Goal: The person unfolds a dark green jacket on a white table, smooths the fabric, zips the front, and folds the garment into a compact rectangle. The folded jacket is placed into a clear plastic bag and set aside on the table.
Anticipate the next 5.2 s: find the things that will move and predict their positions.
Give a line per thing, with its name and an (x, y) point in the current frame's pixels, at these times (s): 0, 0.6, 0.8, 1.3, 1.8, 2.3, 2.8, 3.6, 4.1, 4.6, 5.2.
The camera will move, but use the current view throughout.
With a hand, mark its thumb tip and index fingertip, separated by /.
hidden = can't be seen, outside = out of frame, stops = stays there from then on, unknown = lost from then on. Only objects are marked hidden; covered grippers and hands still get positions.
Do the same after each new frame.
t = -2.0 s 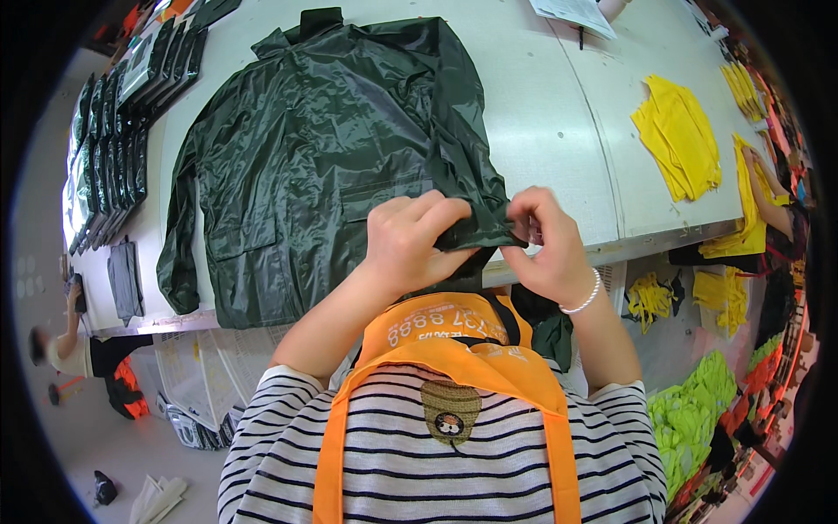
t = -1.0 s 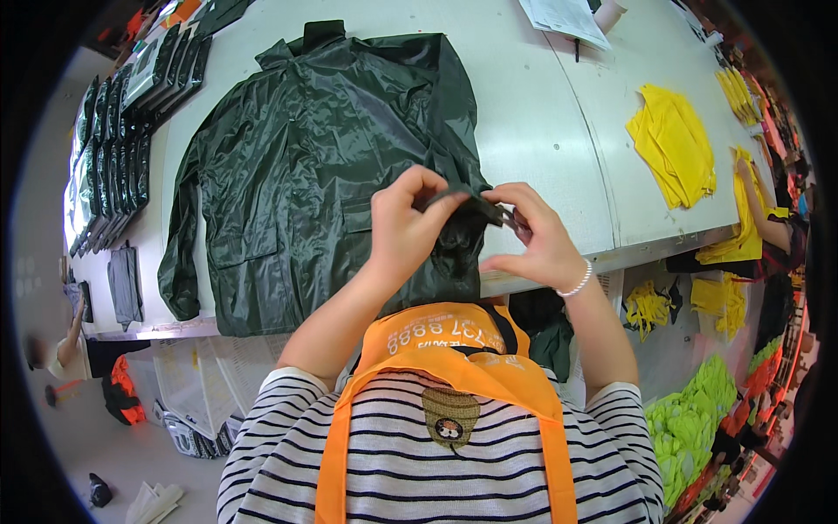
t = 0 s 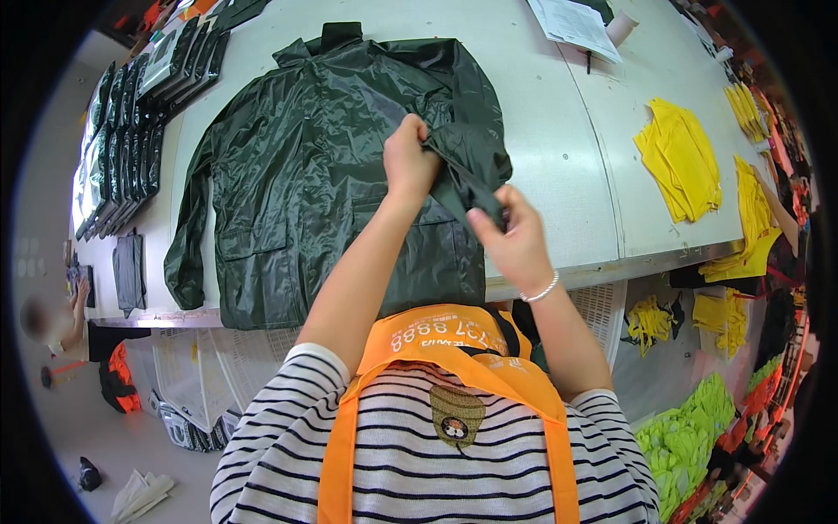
dark green jacket: (343, 177) (352, 177) (343, 182) (356, 178) (346, 177) (352, 176) (337, 189) (357, 190) (359, 214) (359, 207) (347, 195)
small thread snips: (580, 194) (622, 224) (541, 264) (524, 250) (568, 234) (520, 239) hidden hidden hidden (410, 276) (408, 241)
left hand: (429, 146)/(423, 139) (486, 190)/(519, 228) (479, 186)/(494, 189) (453, 149)/(452, 153) (444, 154)/(458, 149) (437, 157)/(458, 163) (310, 317)/(282, 288) (340, 158)/(317, 132) (345, 231)/(335, 208) (367, 285)/(375, 279) (379, 234)/(385, 235)
right hand: (471, 216)/(489, 217) (593, 203)/(588, 209) (508, 277)/(538, 269) (489, 242)/(521, 239) (546, 222)/(545, 219) (499, 245)/(500, 218) (582, 269)/(575, 258) (450, 165)/(437, 144) (444, 245)/(426, 227) (396, 287)/(399, 284) (405, 248)/(412, 234)

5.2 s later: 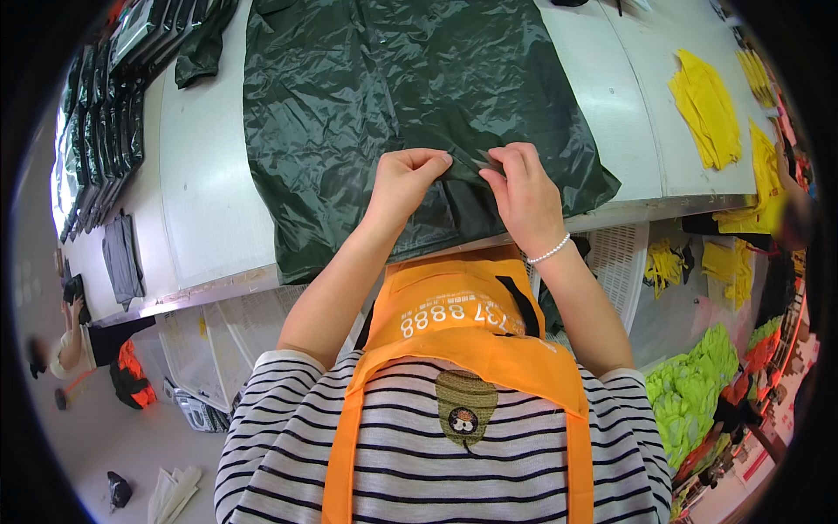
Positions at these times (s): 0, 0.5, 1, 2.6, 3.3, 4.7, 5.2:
dark green jacket: (406, 111) (401, 98) (397, 90) (397, 133) (388, 123) (410, 85) (400, 90)
small thread snips: (490, 164) (472, 155) (474, 179) (464, 207) (422, 223) (660, 64) (660, 64)
left hand: (447, 157)/(449, 160) (457, 158)/(459, 157) (446, 179)/(444, 168) (393, 220)/(392, 219) (409, 221)/(404, 224) (422, 204)/(414, 205) (454, 142)/(460, 109)
right hand: (485, 172)/(496, 156) (478, 163)/(485, 149) (474, 195)/(481, 174) (464, 215)/(464, 199) (441, 213)/(442, 202) (583, 58)/(579, 59) (506, 127)/(490, 111)

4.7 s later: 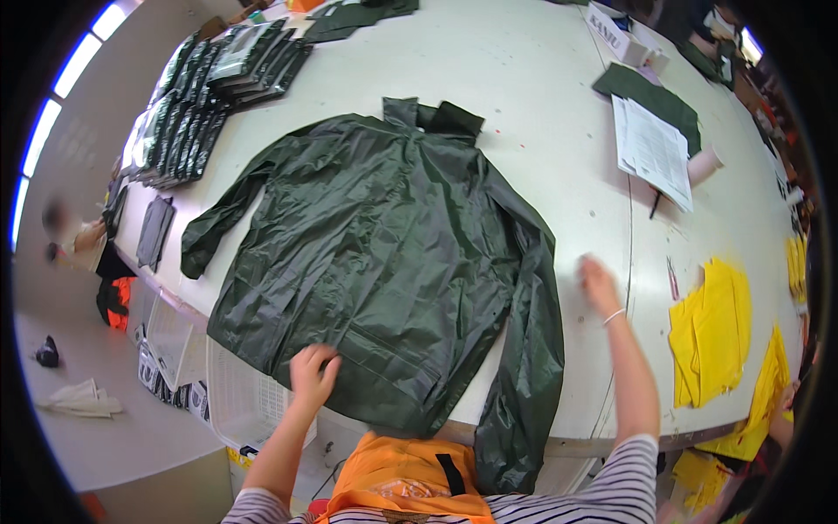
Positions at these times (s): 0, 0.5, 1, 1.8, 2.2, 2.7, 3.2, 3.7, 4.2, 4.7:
dark green jacket: (380, 255) (266, 313) (187, 453) (158, 410) (277, 290) (286, 262) (295, 249) (293, 246) (331, 243) (379, 259)
left hand: (337, 360)/(333, 357) (289, 360)/(302, 340) (65, 443)/(69, 440) (139, 401)/(137, 391) (217, 346)/(187, 321) (204, 258)/(185, 246) (218, 227)/(200, 215) (222, 251)/(208, 235) (214, 290)/(203, 270) (241, 316)/(229, 292)
right hand: (582, 264)/(583, 261) (441, 327)/(436, 306) (311, 392)/(308, 384) unknown

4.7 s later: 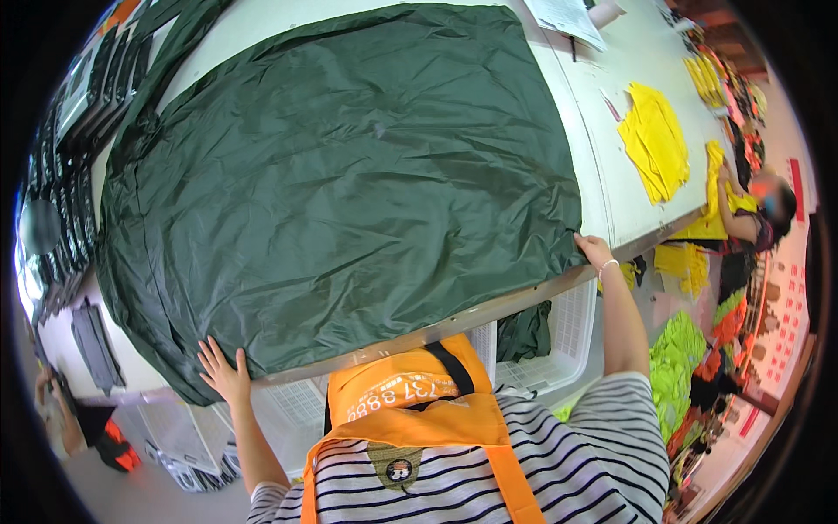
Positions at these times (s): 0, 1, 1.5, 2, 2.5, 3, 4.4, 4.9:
dark green jacket: (347, 190) (324, 220) (277, 256) (267, 263) (255, 287) (245, 216) (192, 269) (191, 246)
left hand: (238, 351)/(209, 338) (243, 354)/(213, 347) (199, 380)/(201, 381) (205, 393)/(213, 400) (174, 433)/(185, 424) (138, 356)/(128, 350) (157, 351)/(147, 342) (150, 352)/(135, 333)
right hand: (572, 237)/(577, 241) (551, 170)/(564, 152) (511, 307)/(503, 267) (529, 293)/(516, 256) (574, 272)/(560, 267) (494, 106)/(491, 83) (242, 385)/(271, 398) (303, 167)/(293, 130)

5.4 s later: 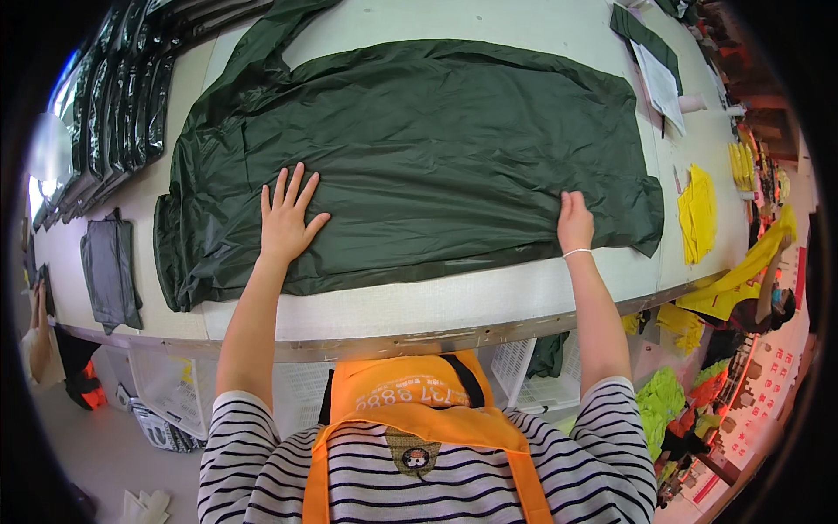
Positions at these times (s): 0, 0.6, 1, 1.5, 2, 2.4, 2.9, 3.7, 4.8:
dark green jacket: (419, 170) (399, 189) (420, 185) (456, 219) (431, 252) (403, 254) (305, 272) (340, 271) (431, 246)
left hand: (324, 215)/(315, 175) (273, 288)/(247, 254) (248, 112)/(210, 76) (201, 294)/(172, 274) (238, 326)/(222, 310) (258, 333)/(245, 308) (267, 328)/(245, 300) (168, 260)/(173, 250) (376, 295)/(361, 226)
right hand: (565, 195)/(568, 199) (507, 254)/(504, 219) (554, 90)/(534, 67) (642, 232)/(631, 200) (618, 275)/(608, 248) (452, 114)/(447, 100) (619, 121)/(607, 104) (747, 311)/(750, 299) (480, 226)/(496, 193)

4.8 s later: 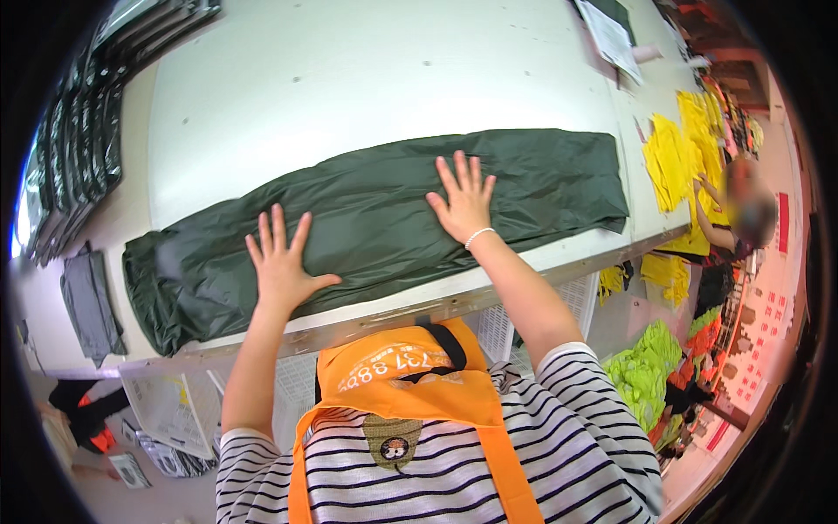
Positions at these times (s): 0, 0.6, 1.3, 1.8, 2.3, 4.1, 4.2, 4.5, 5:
dark green jacket: (380, 223) (478, 199) (453, 203) (422, 214) (364, 218) (278, 236) (277, 237) (268, 246) (286, 243)
left hand: (333, 280)/(306, 214) (314, 284)/(285, 216) (310, 290)/(278, 221) (338, 253)/(309, 203) (419, 205)/(388, 167) (174, 238)/(169, 243) (174, 240)/(169, 244) (168, 253)/(169, 248) (163, 254)/(153, 239)
right hand: (429, 196)/(440, 160) (617, 209)/(608, 216) (639, 187)/(645, 185) (567, 234)/(557, 252) (610, 163)/(603, 158) (255, 244)/(262, 227) (260, 249)/(267, 231) (232, 261)/(215, 263) (381, 120)/(384, 112)

